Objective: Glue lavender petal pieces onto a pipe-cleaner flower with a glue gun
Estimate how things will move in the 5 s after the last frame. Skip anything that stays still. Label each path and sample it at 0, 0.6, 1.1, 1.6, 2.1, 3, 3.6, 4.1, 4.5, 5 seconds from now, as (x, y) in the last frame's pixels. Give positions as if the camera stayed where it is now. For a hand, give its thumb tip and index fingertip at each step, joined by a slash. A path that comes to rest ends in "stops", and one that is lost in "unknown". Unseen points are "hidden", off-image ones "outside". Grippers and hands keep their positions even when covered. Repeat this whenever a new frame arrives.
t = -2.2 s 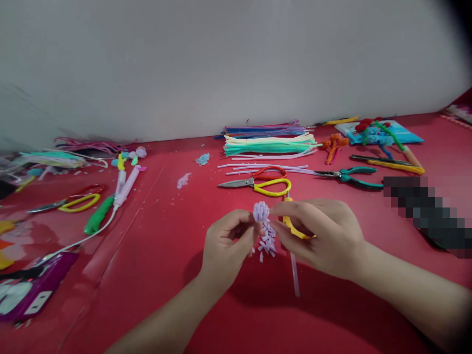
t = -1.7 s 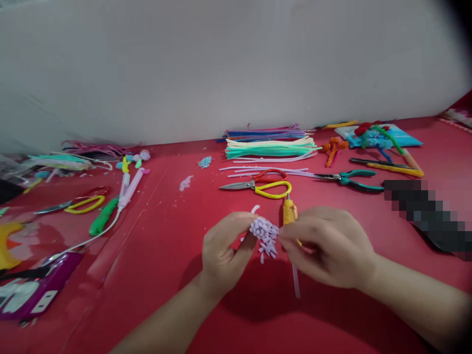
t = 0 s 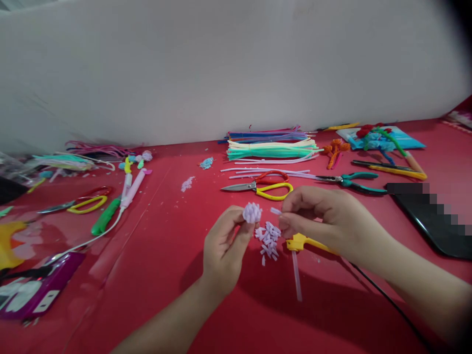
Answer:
lavender pipe-cleaner flower: (252, 213) (246, 214) (258, 209) (265, 216) (266, 219) (267, 222) (254, 212) (257, 207) (261, 214) (265, 217)
small lavender petal piece: (276, 211) (272, 220) (276, 218) (277, 225) (277, 225) (275, 225) (282, 230) (273, 212) (269, 220) (267, 219)
left hand: (224, 223)/(231, 222) (236, 219)/(242, 224) (235, 217)/(242, 226) (237, 223)/(243, 236) (241, 229)/(242, 243) (240, 233)/(235, 250) (229, 222)/(222, 239) (236, 216)/(226, 227) (244, 221)/(239, 230) (246, 227)/(242, 234)
right hand: (256, 217)/(261, 221) (264, 222)/(262, 228) (266, 220)/(265, 223) (264, 225)/(264, 230) (265, 227)/(266, 229) (263, 230)/(261, 233) (258, 225)/(261, 222) (248, 214)/(248, 208) (249, 217)/(245, 217) (248, 216)/(243, 221)

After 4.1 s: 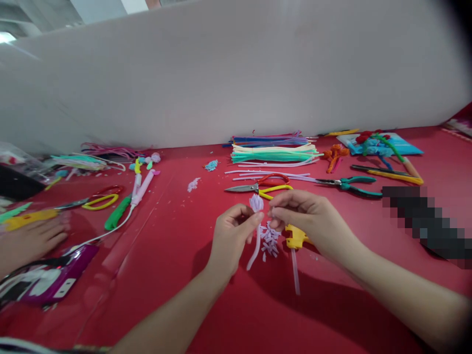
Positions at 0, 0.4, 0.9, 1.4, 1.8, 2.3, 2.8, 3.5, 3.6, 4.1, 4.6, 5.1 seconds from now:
lavender pipe-cleaner flower: (257, 206) (261, 211) (264, 215) (264, 214) (262, 219) (263, 217) (261, 216) (264, 215) (263, 214) (262, 212) (262, 213) (258, 209)
yellow hot glue gun: (296, 236) (296, 236) (296, 236) (296, 236) (296, 236) (312, 212) (322, 222) (346, 243) (344, 245) (337, 252) (336, 260) (327, 263)
left hand: (237, 213)/(228, 223) (245, 218)/(240, 226) (247, 224)/(242, 230) (241, 221)/(240, 231) (234, 225)/(239, 229) (237, 225)/(240, 228) (236, 221)/(237, 228) (240, 223)/(239, 233) (240, 222)/(238, 231) (239, 220)/(239, 228) (239, 220)/(240, 229) (234, 217)/(235, 226)
right hand: (248, 210)/(248, 205) (250, 213)/(246, 214) (248, 213)/(244, 217) (253, 214)/(245, 216) (287, 224)/(285, 215) (297, 228)/(291, 222) unknown

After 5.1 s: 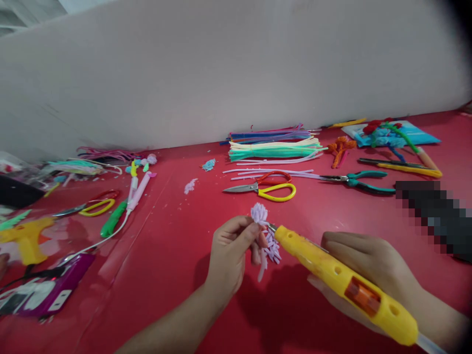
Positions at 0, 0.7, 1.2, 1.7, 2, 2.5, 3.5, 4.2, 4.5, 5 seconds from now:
lavender pipe-cleaner flower: (259, 214) (282, 232) (286, 235) (287, 238) (275, 231) (275, 227) (282, 237) (280, 236) (281, 236) (266, 220)
yellow hot glue gun: (343, 281) (325, 247) (322, 240) (339, 251) (326, 215) (326, 249) stops
left hand: (232, 224)/(234, 233) (255, 236)/(253, 252) (260, 241)/(257, 253) (260, 243)/(257, 256) (246, 237)/(250, 243) (247, 230)/(251, 246) (256, 241)/(255, 258) (253, 239)/(252, 260) (251, 242)/(250, 260) (242, 226)/(248, 231)
right hand: (289, 278)/(309, 282) (268, 246)/(276, 248) (270, 242)/(276, 243) (275, 239)/(279, 237) (296, 220)/(299, 224) (292, 219)/(288, 219) (269, 234)/(266, 237) (267, 235)/(264, 235) (267, 236)/(264, 236) (299, 214)/(292, 210)

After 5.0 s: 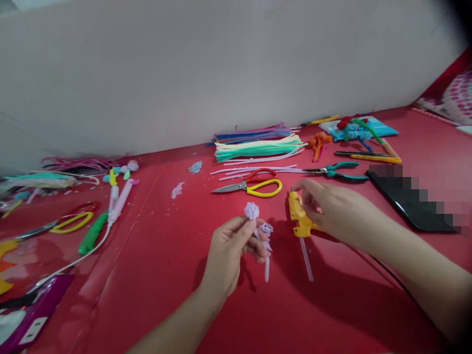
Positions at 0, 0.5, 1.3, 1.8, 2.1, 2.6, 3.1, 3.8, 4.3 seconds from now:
lavender pipe-cleaner flower: (252, 213) (242, 204) (267, 224) (249, 209) (242, 207) stops
yellow hot glue gun: (302, 218) (294, 209) (279, 193) (320, 164) (325, 218) (318, 229) (309, 238) stops
left hand: (230, 221)/(237, 225) (221, 214)/(224, 219) (243, 236)/(250, 244) (227, 222)/(230, 226) (224, 218)/(225, 221) (223, 218)/(226, 220) (221, 216)/(219, 223) stops

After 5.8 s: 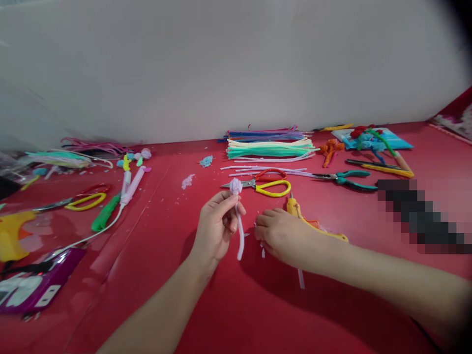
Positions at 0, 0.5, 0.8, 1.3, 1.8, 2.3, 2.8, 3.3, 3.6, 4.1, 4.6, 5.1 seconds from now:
lavender pipe-cleaner flower: (236, 189) (243, 193) (252, 200) (266, 214) (268, 215) (265, 211) (265, 211) (266, 211) (263, 209) (266, 211) (253, 201) (257, 207)
left hand: (214, 197)/(212, 202) (221, 202)/(219, 208) (229, 208)/(226, 213) (245, 219)/(240, 224) (246, 220)/(242, 226) (245, 216)/(241, 225) (244, 217)/(240, 225) (245, 216)/(240, 224) (243, 216)/(238, 222) (243, 218)/(238, 223) (234, 210)/(231, 211) (235, 214)/(237, 215)
right hand: (240, 240)/(239, 242) (242, 236)/(239, 239) (259, 207)/(250, 208) (265, 215)/(254, 205) (259, 211)/(256, 205) (253, 213)/(252, 210) (258, 210)/(254, 208) (258, 216)/(255, 217) (259, 216)/(252, 211) (260, 215)/(256, 216) (280, 215)/(284, 227) (254, 250)/(254, 256)

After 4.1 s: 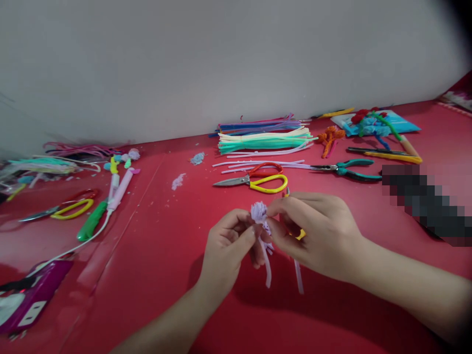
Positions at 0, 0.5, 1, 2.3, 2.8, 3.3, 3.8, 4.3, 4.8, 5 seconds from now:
lavender pipe-cleaner flower: (259, 213) (244, 203) (249, 210) (263, 218) (260, 212) (254, 208) (243, 200) stops
yellow hot glue gun: (300, 232) (300, 232) (300, 232) (300, 232) (300, 232) (296, 223) (314, 240) stops
left hand: (234, 222)/(229, 228) (223, 213)/(221, 215) (224, 218)/(226, 220) (238, 228)/(235, 233) (235, 222)/(235, 227) (229, 218)/(230, 222) (220, 211)/(220, 221) (225, 213)/(222, 220) stops
right hand: (252, 219)/(248, 220) (274, 220)/(278, 235) (245, 262)/(245, 268) (251, 218)/(253, 220) (264, 199)/(261, 199) (295, 233)/(283, 230) (269, 249)/(274, 246) (269, 253)/(282, 255) stops

